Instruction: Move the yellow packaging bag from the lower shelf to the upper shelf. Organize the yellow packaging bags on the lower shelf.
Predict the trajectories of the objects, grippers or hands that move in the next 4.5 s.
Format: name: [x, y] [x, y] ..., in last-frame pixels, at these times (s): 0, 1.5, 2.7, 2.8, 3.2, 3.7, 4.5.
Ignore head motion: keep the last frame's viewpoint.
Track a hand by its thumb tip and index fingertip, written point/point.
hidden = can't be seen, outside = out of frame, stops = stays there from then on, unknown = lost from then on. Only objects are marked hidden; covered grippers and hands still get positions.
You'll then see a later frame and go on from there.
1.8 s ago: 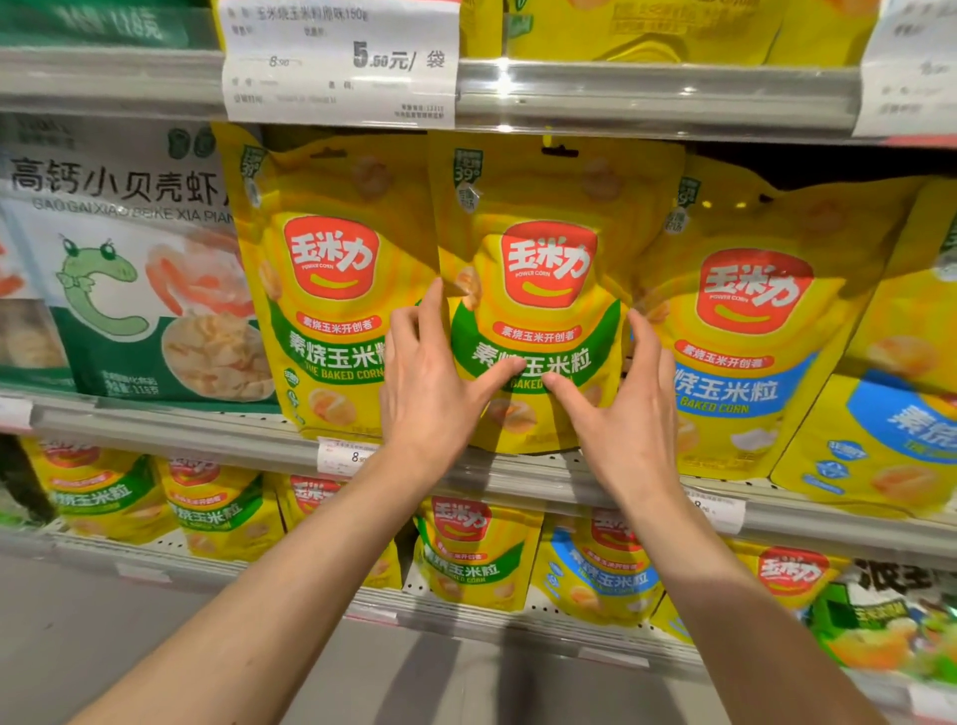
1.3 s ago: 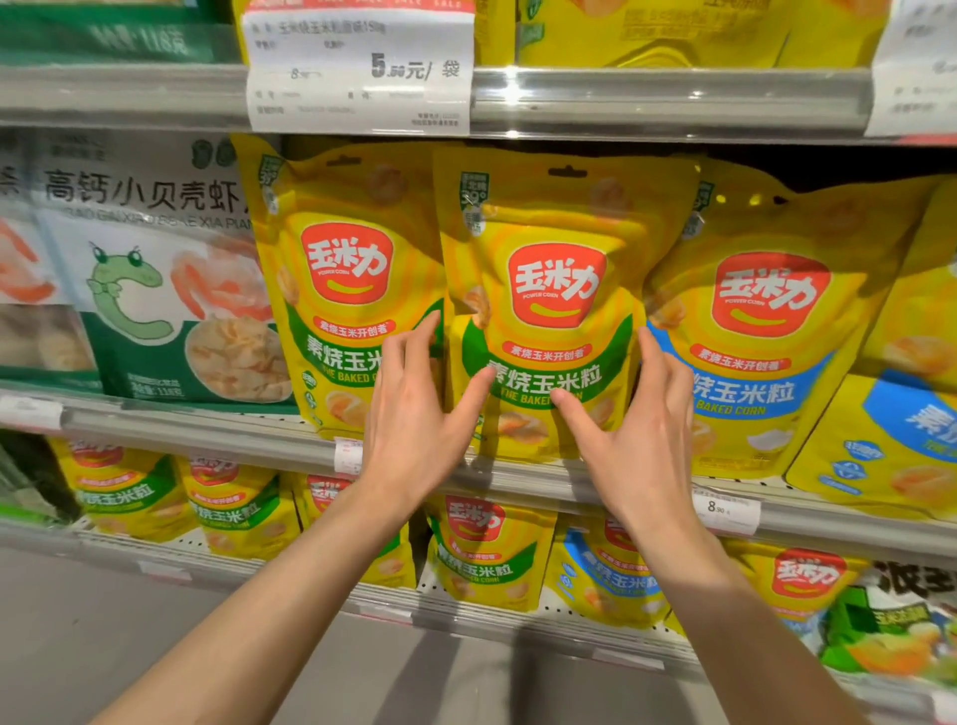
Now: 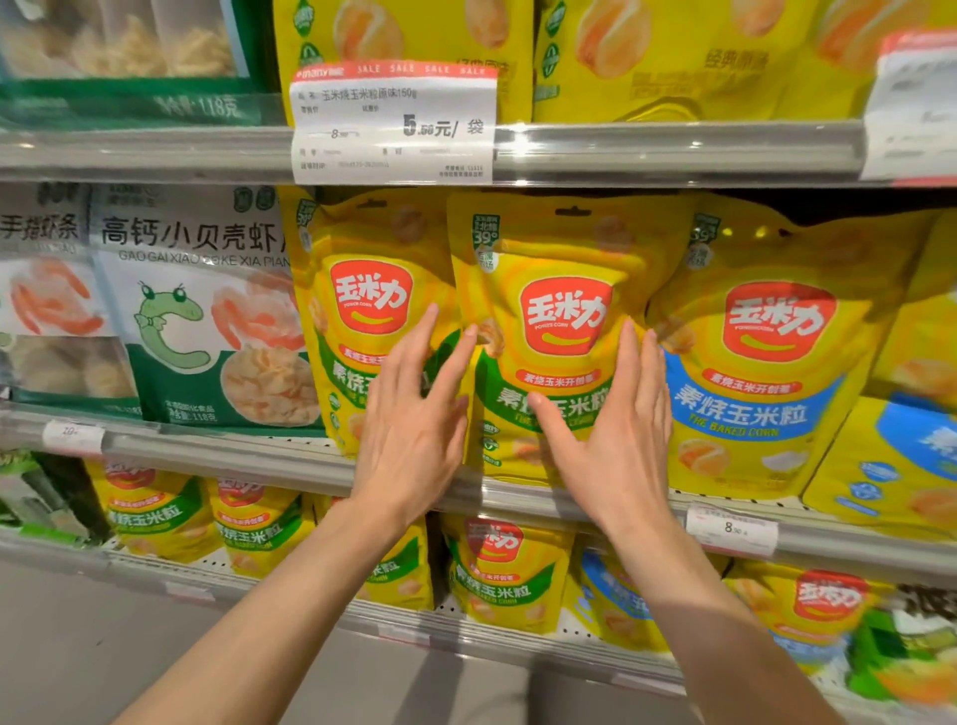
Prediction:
yellow corn pouch with blue band: [909, 396] [909, 396] outside outside outside stops
left hand: [459, 402]/[464, 326] [593, 394]/[591, 300] [901, 457]/[868, 380] [909, 455]/[868, 380] [907, 486]/[856, 426] outside outside
right hand: [533, 389]/[638, 322] [738, 387]/[852, 343] outside outside outside outside unknown

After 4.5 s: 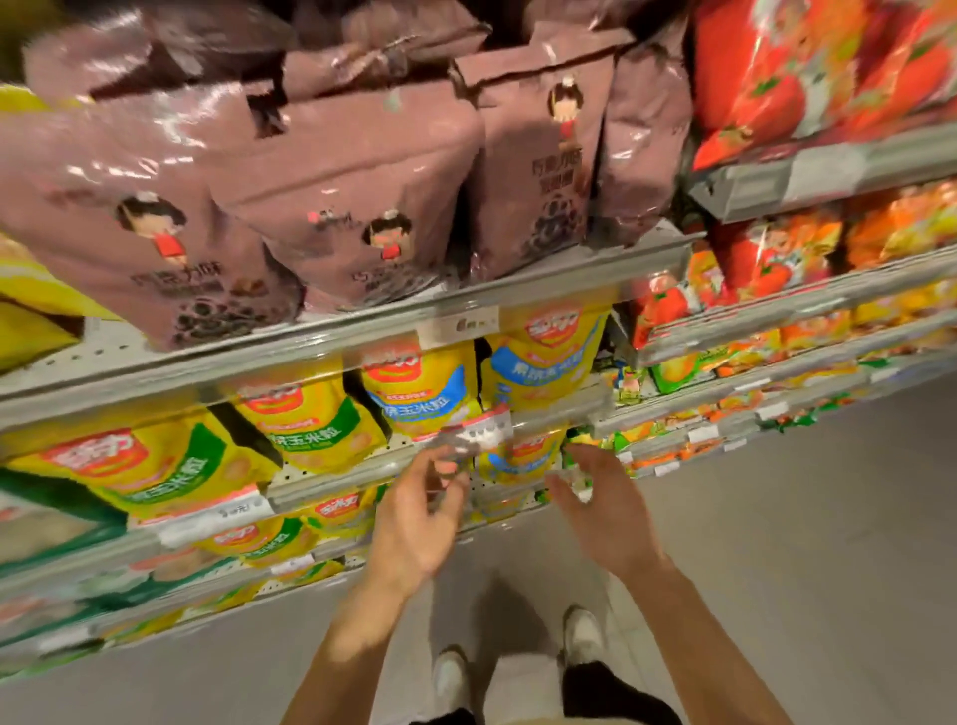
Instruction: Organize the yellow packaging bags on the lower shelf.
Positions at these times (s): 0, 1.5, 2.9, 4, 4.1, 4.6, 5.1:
left hand: [458, 479]/[457, 463] [529, 381]/[489, 337] [420, 449]/[394, 396] [330, 481]/[324, 452] [298, 475]/[283, 452] [279, 453]/[235, 403] [287, 468]/[233, 422]
right hand: [550, 477]/[565, 451] [601, 323]/[607, 306] [481, 392]/[479, 365] [445, 406]/[455, 402] [418, 421]/[424, 414] [350, 395]/[354, 397] [345, 387]/[341, 404]

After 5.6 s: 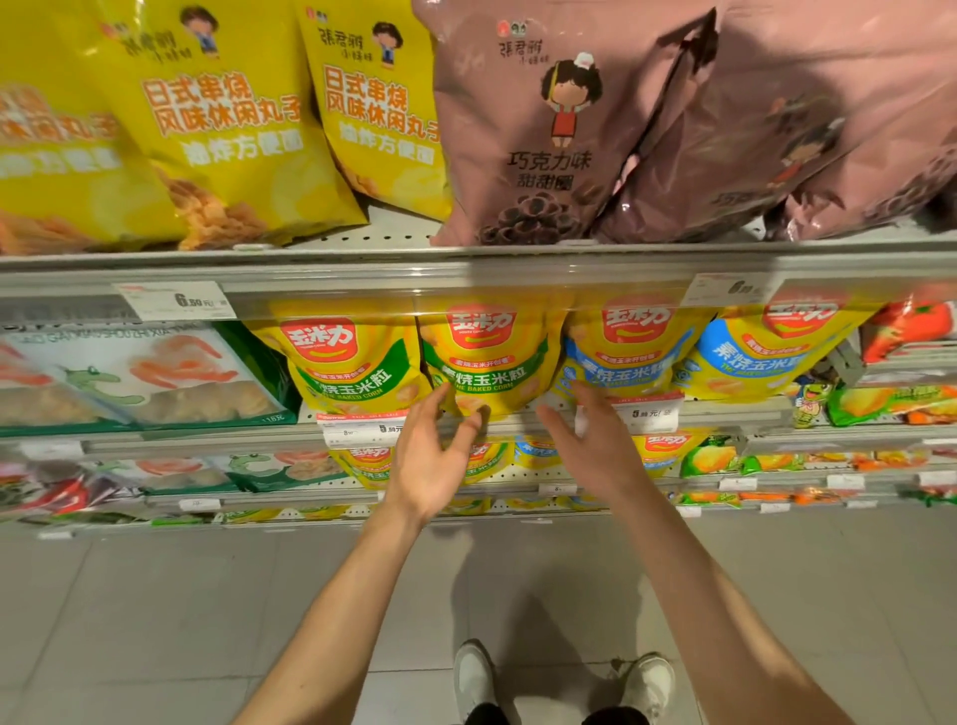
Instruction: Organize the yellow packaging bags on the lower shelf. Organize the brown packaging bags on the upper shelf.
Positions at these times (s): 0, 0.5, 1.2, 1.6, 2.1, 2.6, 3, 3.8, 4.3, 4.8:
brown chocolate snack bag: [890, 164] [890, 164] [890, 164] [896, 119] [871, 127] [902, 126] [890, 128] [910, 126] [939, 116] [917, 120]
brown chocolate snack bag: [763, 135] [763, 135] [763, 135] [763, 135] [763, 135] [763, 135] [746, 110] [768, 111] [732, 117] [769, 102]
left hand: [478, 412]/[448, 380] [572, 461]/[550, 430] outside [954, 202]/outside [917, 192]/[951, 42] [924, 185]/outside [928, 95]/[910, 64] [927, 142]/[877, 176] [713, 172]/[718, 76] [803, 169]/outside
right hand: [541, 404]/[568, 380] [649, 460]/[656, 417] outside outside outside outside [954, 165]/outside [926, 162]/outside [868, 144]/outside [850, 153]/outside

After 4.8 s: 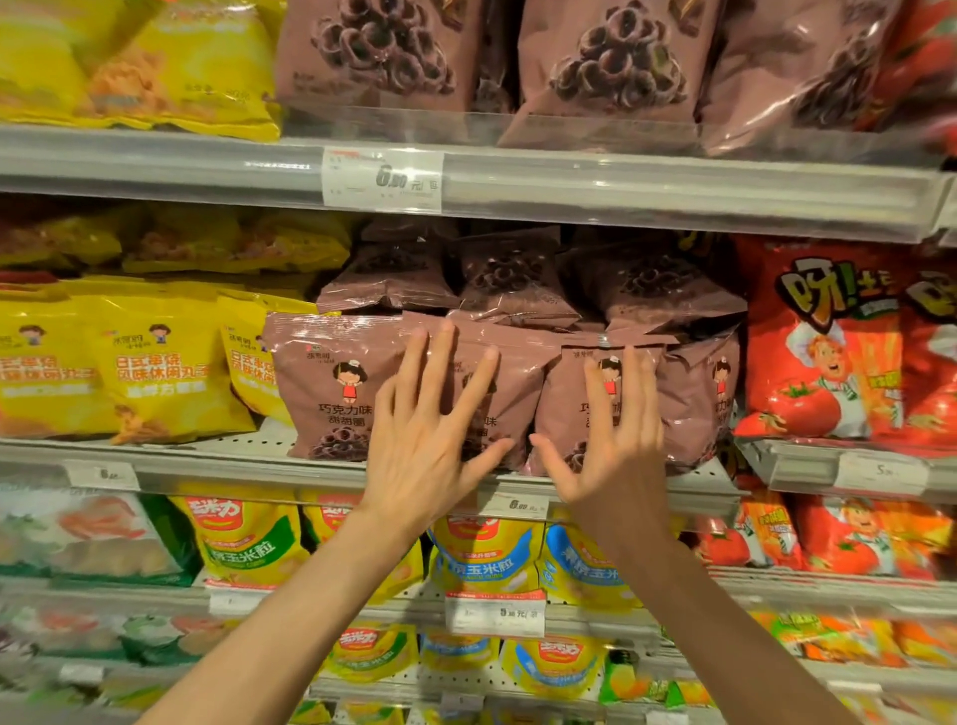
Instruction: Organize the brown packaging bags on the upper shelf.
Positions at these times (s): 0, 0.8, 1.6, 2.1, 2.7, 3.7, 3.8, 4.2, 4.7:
brown chocolate snack bag: [598, 407] [611, 407] stops
left hand: [505, 435]/[480, 348] [523, 398]/[500, 333] [519, 385]/[505, 331] [521, 386]/[506, 325] [513, 411]/[511, 350] [498, 560]/[469, 495] [483, 595]/[458, 526] [325, 605]/[329, 550] [261, 519]/[259, 470]
right hand: [542, 426]/[601, 361] [558, 422]/[609, 363] [566, 412]/[589, 352] [562, 413]/[589, 353] [584, 421]/[605, 365] [592, 558]/[615, 500] [563, 585]/[584, 527] [425, 632]/[458, 600] [363, 551]/[401, 525]

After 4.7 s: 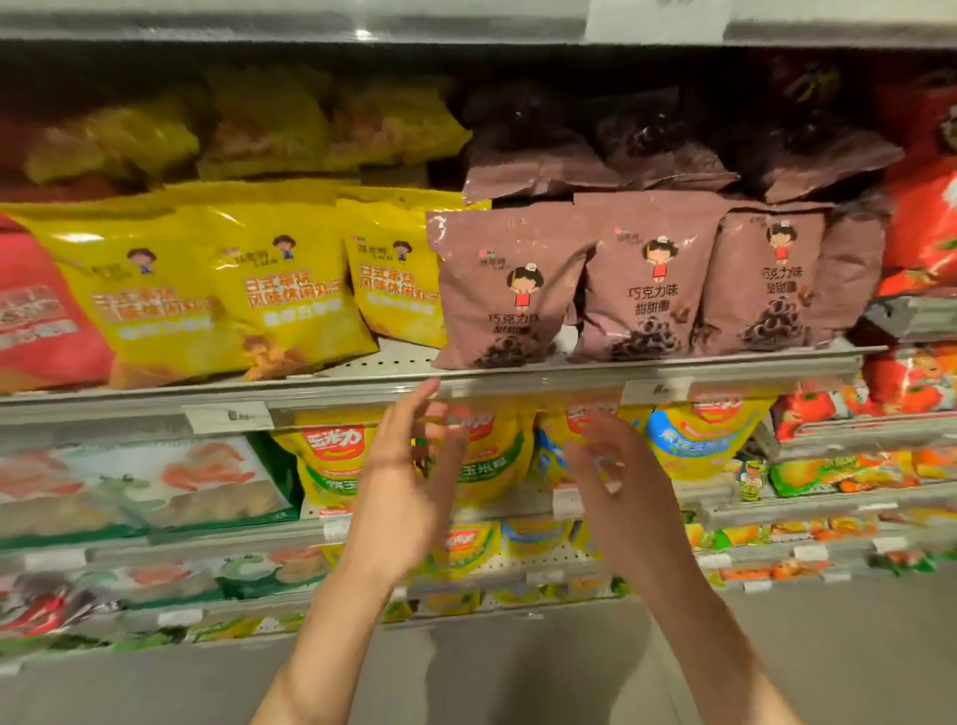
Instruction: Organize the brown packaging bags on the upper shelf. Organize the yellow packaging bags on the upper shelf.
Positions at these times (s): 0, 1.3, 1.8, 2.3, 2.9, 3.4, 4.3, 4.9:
brown chocolate snack bag: [511, 287] [533, 279] [542, 280] stops
left hand: [458, 429]/[440, 382] [519, 278]/[459, 196] [530, 276]/[475, 189] [526, 282]/[473, 192] [502, 350]/[461, 291] [444, 474]/[432, 428] [229, 333]/[205, 288] [267, 315]/[204, 269]
right hand: [566, 443]/[578, 418] [559, 283]/[594, 220] [565, 277]/[583, 219] [556, 288]/[582, 219] [587, 332]/[619, 277] [526, 485]/[533, 448] [349, 319]/[374, 295] [379, 267]/[396, 219]

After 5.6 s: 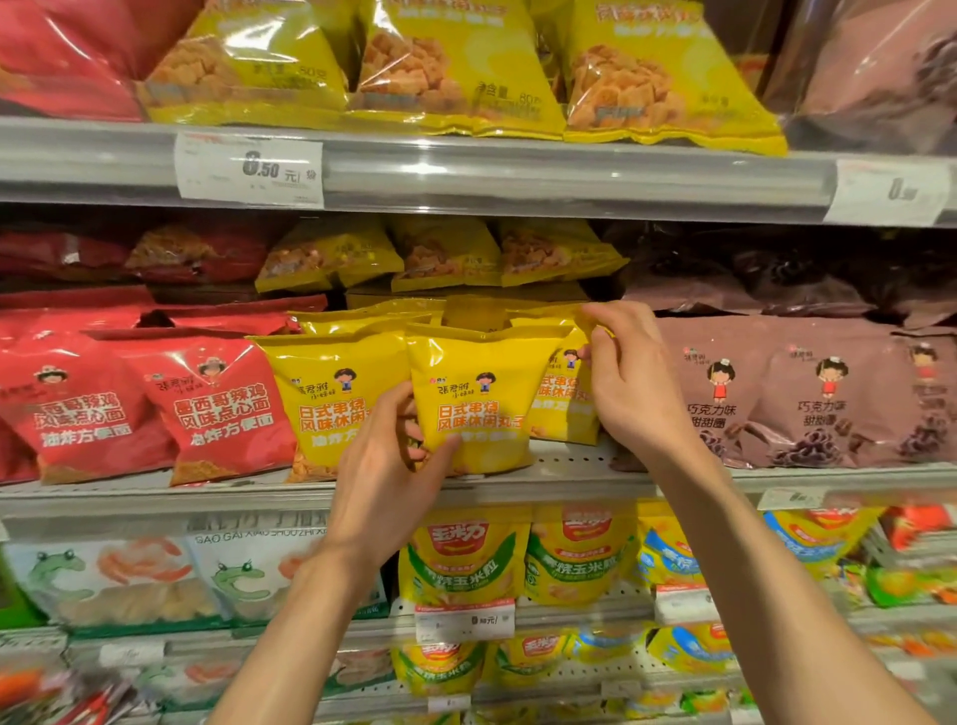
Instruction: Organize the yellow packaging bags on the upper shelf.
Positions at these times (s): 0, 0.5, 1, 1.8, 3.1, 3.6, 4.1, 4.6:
yellow noodle snack bag: [478, 401] [502, 395] [510, 399] [530, 394] [547, 395] stops
yellow noodle snack bag: [565, 381] [576, 380] [582, 379] [590, 332] hidden hidden hidden hidden
yellow noodle snack bag: [335, 407] [335, 407] [335, 407] [335, 407] [359, 404] [379, 395] [388, 392] [392, 390]
left hand: [457, 439]/[421, 385] [489, 415]/[464, 371] [512, 410]/[479, 376] [502, 379]/[479, 360] [356, 391]/[297, 361] [363, 364]/[333, 357] [379, 353]/[372, 352] [372, 357]/[328, 357]
right hand: [604, 326]/[582, 307] [593, 297]/[568, 297] [564, 305]/[556, 306] [559, 392]/[624, 332] [370, 336]/[402, 310] [404, 303]/[432, 308] [415, 322]/[451, 317] [428, 328]/[456, 278]

